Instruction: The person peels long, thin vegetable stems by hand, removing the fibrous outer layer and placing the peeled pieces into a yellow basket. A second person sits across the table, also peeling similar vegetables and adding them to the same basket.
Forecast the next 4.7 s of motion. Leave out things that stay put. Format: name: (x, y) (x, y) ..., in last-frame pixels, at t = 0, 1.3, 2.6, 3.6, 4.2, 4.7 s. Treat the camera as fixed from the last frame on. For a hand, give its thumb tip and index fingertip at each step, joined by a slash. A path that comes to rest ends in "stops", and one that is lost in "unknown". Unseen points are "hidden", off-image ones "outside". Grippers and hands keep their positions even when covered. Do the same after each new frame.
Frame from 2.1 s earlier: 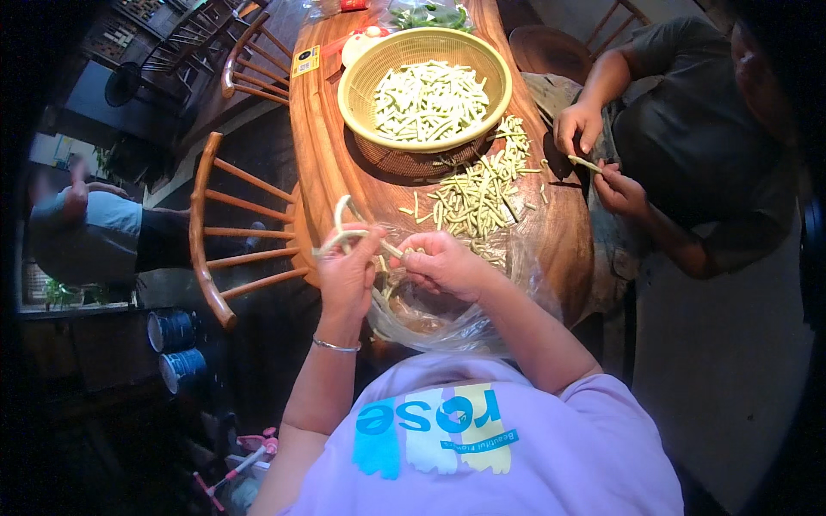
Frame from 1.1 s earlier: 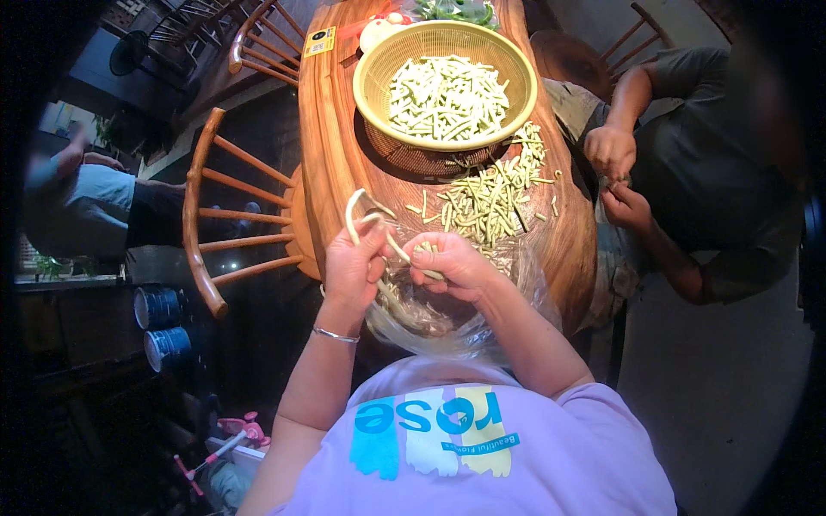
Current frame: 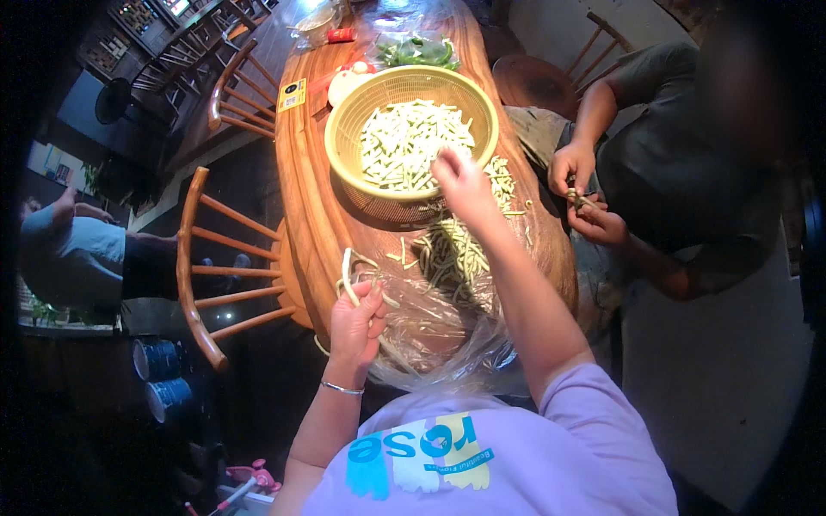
pale green long bean: (348, 277) (330, 278) (338, 304) (298, 293) (334, 278) (317, 276)
left hand: (378, 287)/(379, 288) (328, 284)/(350, 277) (328, 299)/(347, 286) (290, 286)/(308, 277) (348, 292)/(364, 292) (337, 291)/(360, 290)
right hand: (428, 172)/(433, 164) (431, 283)/(432, 289) (393, 347)/(387, 354) (389, 314)/(387, 320) (386, 351)/(390, 361) (418, 285)/(418, 291)

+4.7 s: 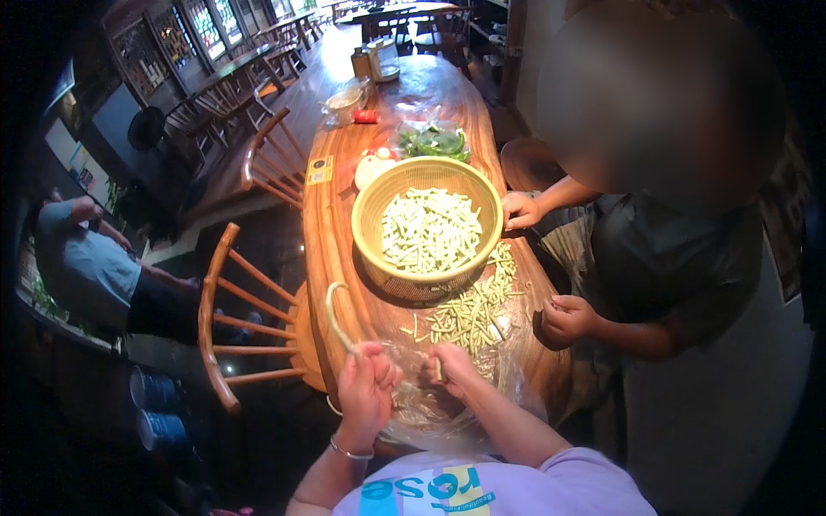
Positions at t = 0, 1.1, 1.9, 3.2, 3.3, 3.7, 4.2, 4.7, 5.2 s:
pale green long bean: (346, 338) (385, 352) (387, 291) hidden hidden hidden hidden hidden hidden
bunch of long beans: (368, 383) (368, 383) (368, 383) (368, 383) (368, 383) (368, 383) (368, 383) (368, 383) (404, 396)
left hand: (362, 352)/(381, 353) (390, 353)/(396, 345) (370, 282)/(374, 271) (439, 358)/(440, 360) (442, 360)/(444, 364) (426, 363)/(430, 364) (424, 442)/(428, 430) (413, 441)/(408, 434) (415, 387)/(414, 367)
right hand: (428, 355)/(428, 360) (411, 379)/(404, 383) (457, 239)/(465, 216) (456, 230)/(457, 209) (429, 220)/(428, 195) (431, 367)/(425, 353) (444, 417)/(440, 408) (424, 432)/(426, 431) (416, 428)/(421, 433)

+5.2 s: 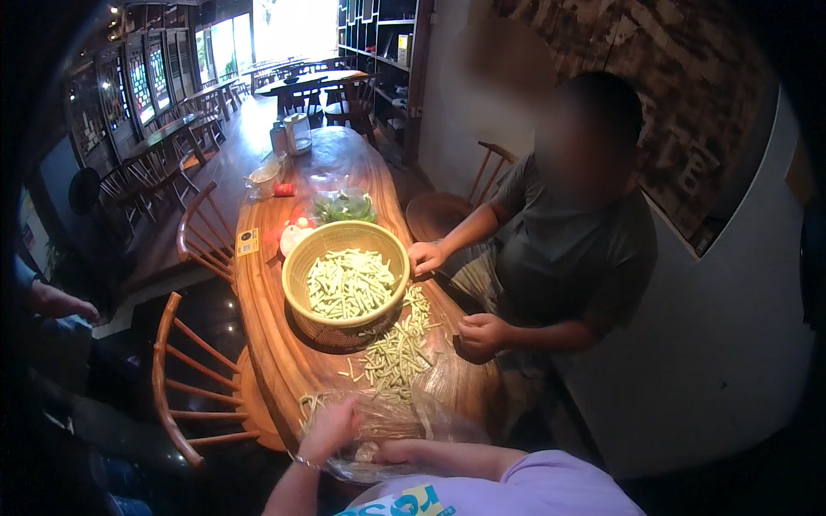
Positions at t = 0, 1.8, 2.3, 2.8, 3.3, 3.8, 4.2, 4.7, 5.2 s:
bunch of long beans: (355, 436) (406, 385) (527, 321) (417, 385) (354, 405) (312, 389) (300, 399) (271, 406) (269, 394)
clear plastic bag: (387, 432) (377, 454) (382, 446) (396, 447) stops
left hand: (360, 417)/(355, 400) (367, 485)/(361, 459) (355, 469)/(334, 438) (395, 440)/(387, 410) (376, 419)/(378, 414) (322, 372)/(324, 362) (302, 381)/(303, 372) (302, 402)/(300, 397) (293, 387)/(294, 383)
right hand: (374, 463)/(381, 468) (399, 406)/(388, 403) (547, 334)/(525, 333) (402, 395)/(399, 387) (366, 387)/(370, 391) (396, 415)/(395, 414) (407, 394)/(395, 381) (384, 404)/(382, 408) (370, 391)/(363, 385)

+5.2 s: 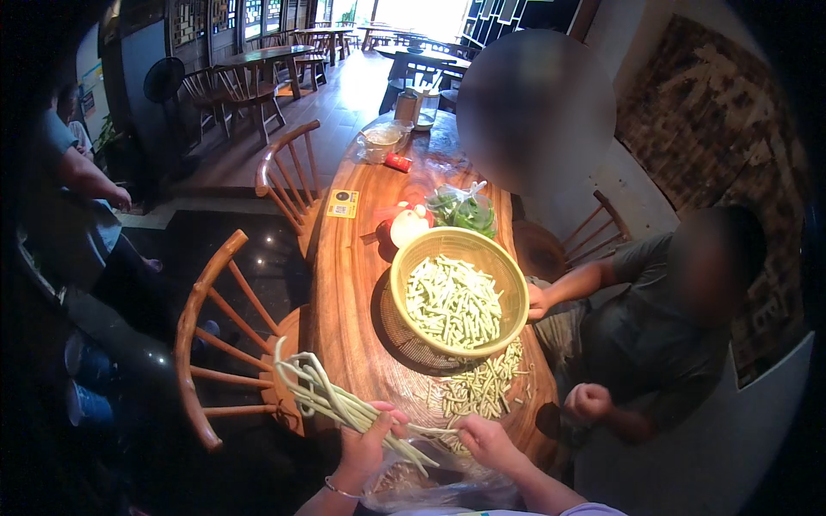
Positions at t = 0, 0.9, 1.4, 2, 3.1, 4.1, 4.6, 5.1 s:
bunch of long beans: (351, 410) (407, 446) (444, 462) (414, 457) (417, 444) (434, 439) (411, 431) (419, 437)
left hand: (389, 415)/(389, 409) (415, 420)/(411, 408) (448, 431)/(444, 419) (438, 439)/(438, 434) (435, 436)/(431, 429) (455, 427)/(453, 425) (448, 431)/(445, 428) (442, 423)/(435, 420)
right hand: (462, 433)/(456, 424) (512, 411)/(499, 402) (535, 441)/(512, 438) (479, 414)/(474, 416) (463, 454)/(458, 464) (492, 428)/(483, 436) (463, 420)/(456, 423) (488, 367)/(491, 355)

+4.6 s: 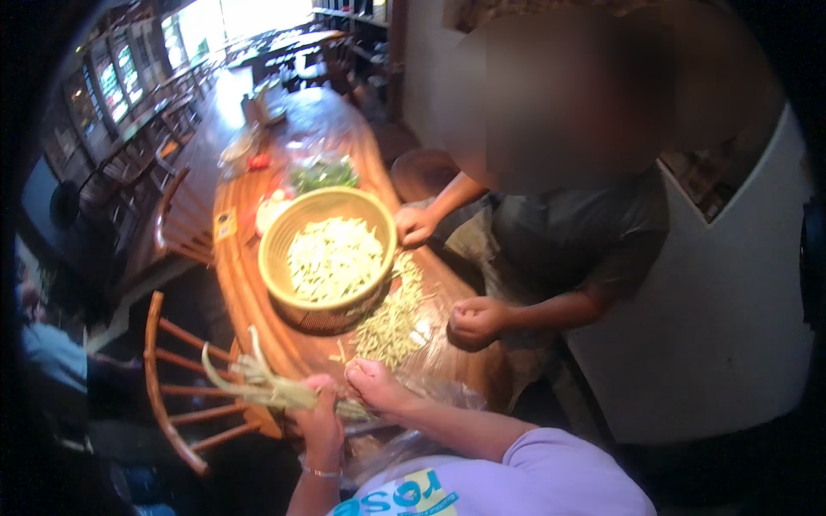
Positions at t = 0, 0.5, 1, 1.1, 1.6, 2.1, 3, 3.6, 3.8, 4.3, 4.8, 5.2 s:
bunch of long beans: (294, 393) (314, 397) (318, 391) (320, 395) (300, 394) (289, 405) (291, 397) (295, 396) (302, 394) (287, 397) (294, 392) (277, 388)
left hand: (331, 384)/(325, 381) (328, 377)/(323, 377) (338, 380)/(334, 378) (334, 382)/(329, 377) (326, 384)/(312, 364) (322, 400)/(314, 387) (315, 384)/(306, 376) (311, 381)/(310, 377) (322, 380)/(321, 375) (294, 379)/(297, 371) (302, 375)/(303, 365) (291, 374)/(293, 370)
right hand: (349, 368)/(348, 373) (340, 310)/(343, 297) (362, 371)/(359, 361) (378, 357)/(377, 346) (379, 419)/(376, 411) (387, 396)/(389, 399) (389, 413)/(384, 418) (393, 355)/(390, 356) (368, 390)/(362, 398) (383, 369)/(380, 376) (356, 401)/(353, 410) (375, 363)/(373, 370)

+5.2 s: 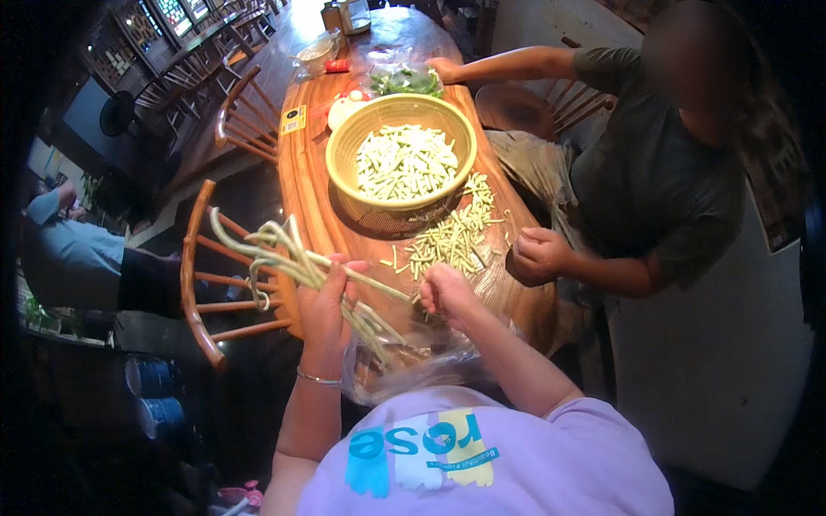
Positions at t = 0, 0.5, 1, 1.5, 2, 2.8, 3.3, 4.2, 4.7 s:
bunch of long beans: (320, 276) (338, 279) (339, 282) (348, 283) (332, 284) (338, 290) (343, 286) (339, 274) (327, 287)
left hand: (338, 263)/(341, 260) (349, 264)/(351, 258) (346, 261)/(351, 249) (366, 273)/(370, 269) (345, 264)/(347, 260) (368, 278)/(368, 283) (370, 272)/(370, 274) (365, 263)/(366, 259) (342, 269)/(346, 268)
right hand: (429, 273)/(425, 281) (425, 273)/(421, 281) (399, 296)/(399, 309) (427, 258)/(423, 265) (401, 299)/(397, 303) (400, 274)/(397, 282) (418, 190)/(419, 186) (414, 322)/(417, 313) (439, 276)/(439, 281)

